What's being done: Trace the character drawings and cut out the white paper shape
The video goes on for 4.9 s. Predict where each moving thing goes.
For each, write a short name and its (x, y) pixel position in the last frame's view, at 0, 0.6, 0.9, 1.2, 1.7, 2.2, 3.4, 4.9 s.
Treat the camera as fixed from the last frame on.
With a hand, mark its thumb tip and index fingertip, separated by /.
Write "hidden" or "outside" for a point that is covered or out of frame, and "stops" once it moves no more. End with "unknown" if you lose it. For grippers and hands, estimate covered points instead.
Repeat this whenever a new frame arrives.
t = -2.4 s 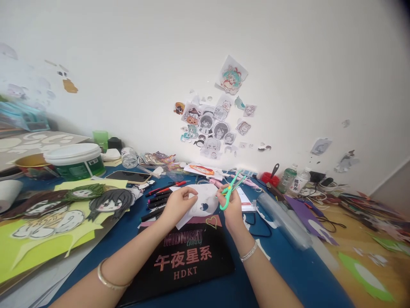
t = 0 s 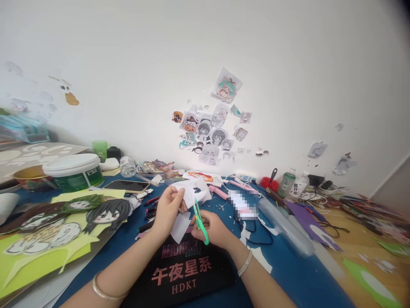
white paper sheet with traced drawings: (191, 197) (192, 198) (194, 196) (196, 199) (190, 197) (190, 197) (191, 193) (199, 189)
left hand: (186, 189)/(180, 195) (189, 192)/(183, 200) (188, 192)/(182, 199) (190, 192)/(188, 200) (190, 193)/(184, 204) (189, 192)/(186, 201) (192, 194)/(189, 203) (198, 197)/(195, 207)
right hand: (193, 236)/(193, 226) (196, 231)/(196, 224) (196, 229)/(196, 224) (195, 229)/(195, 224) (193, 226)/(195, 224) stops

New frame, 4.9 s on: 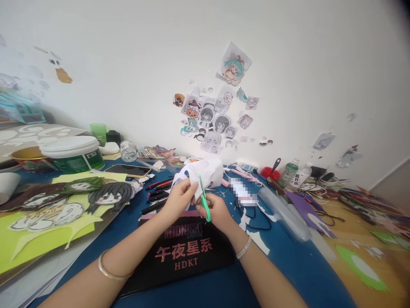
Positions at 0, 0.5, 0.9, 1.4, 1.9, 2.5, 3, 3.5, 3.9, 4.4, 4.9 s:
white paper sheet with traced drawings: (201, 175) (204, 174) (205, 174) (206, 172) (208, 175) (209, 178) (209, 181) (212, 183) (215, 183) (216, 181) (212, 182)
left hand: (200, 183)/(197, 192) (202, 185)/(197, 194) (202, 185)/(198, 194) (203, 186)/(198, 195) (204, 187)/(199, 196) (200, 184)/(194, 197) (200, 186)/(194, 198) (202, 187)/(194, 198) (202, 188)/(196, 199) (205, 192)/(198, 199) (203, 188)/(197, 198)
right hand: (195, 209)/(197, 205) (196, 208)/(197, 205) (200, 210)/(198, 203) (199, 209)/(197, 202) (200, 210)/(198, 202) (199, 211)/(197, 203) (198, 210)/(196, 204) (196, 212)/(198, 207) (196, 214)/(201, 211) (198, 208)/(200, 201) (200, 213)/(204, 208)

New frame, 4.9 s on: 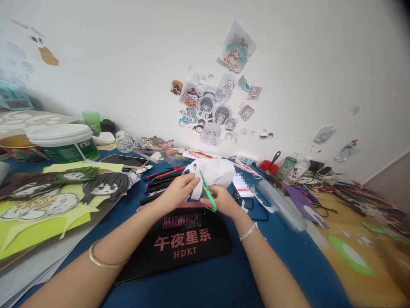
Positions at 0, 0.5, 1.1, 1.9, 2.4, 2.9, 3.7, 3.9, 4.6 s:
green scissors: (208, 190) (213, 194) (216, 198) (210, 193) (209, 194) (209, 194) (210, 190) stops
white paper sheet with traced drawings: (211, 174) (190, 170) (211, 178) (211, 177) (212, 178) (213, 178) (215, 173) stops
left hand: (201, 179)/(196, 190) (193, 176)/(187, 184) (195, 181)/(202, 173) (199, 186)/(202, 164) (200, 186)/(203, 166) (201, 185)/(203, 165) (204, 182)/(203, 191) (203, 181)/(200, 192) (201, 180)/(195, 194)
right hand: (199, 204)/(203, 199) (212, 210)/(208, 207) (216, 214)/(211, 211) (204, 208)/(203, 204) (203, 207)/(202, 202) (202, 209)/(204, 204) (201, 204)/(202, 196) (201, 202)/(199, 193) (200, 204)/(203, 197)

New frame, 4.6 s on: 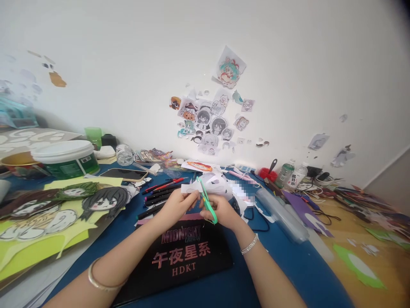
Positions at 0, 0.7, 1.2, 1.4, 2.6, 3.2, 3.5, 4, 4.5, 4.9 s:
left hand: (199, 191)/(193, 206) (199, 189)/(192, 201) (198, 189)/(193, 201) (199, 189)/(193, 201) (198, 187)/(193, 199) (200, 189)/(192, 200) (196, 189)/(190, 200) (197, 190)/(190, 200) (197, 190)/(193, 198) (196, 190)/(191, 201)

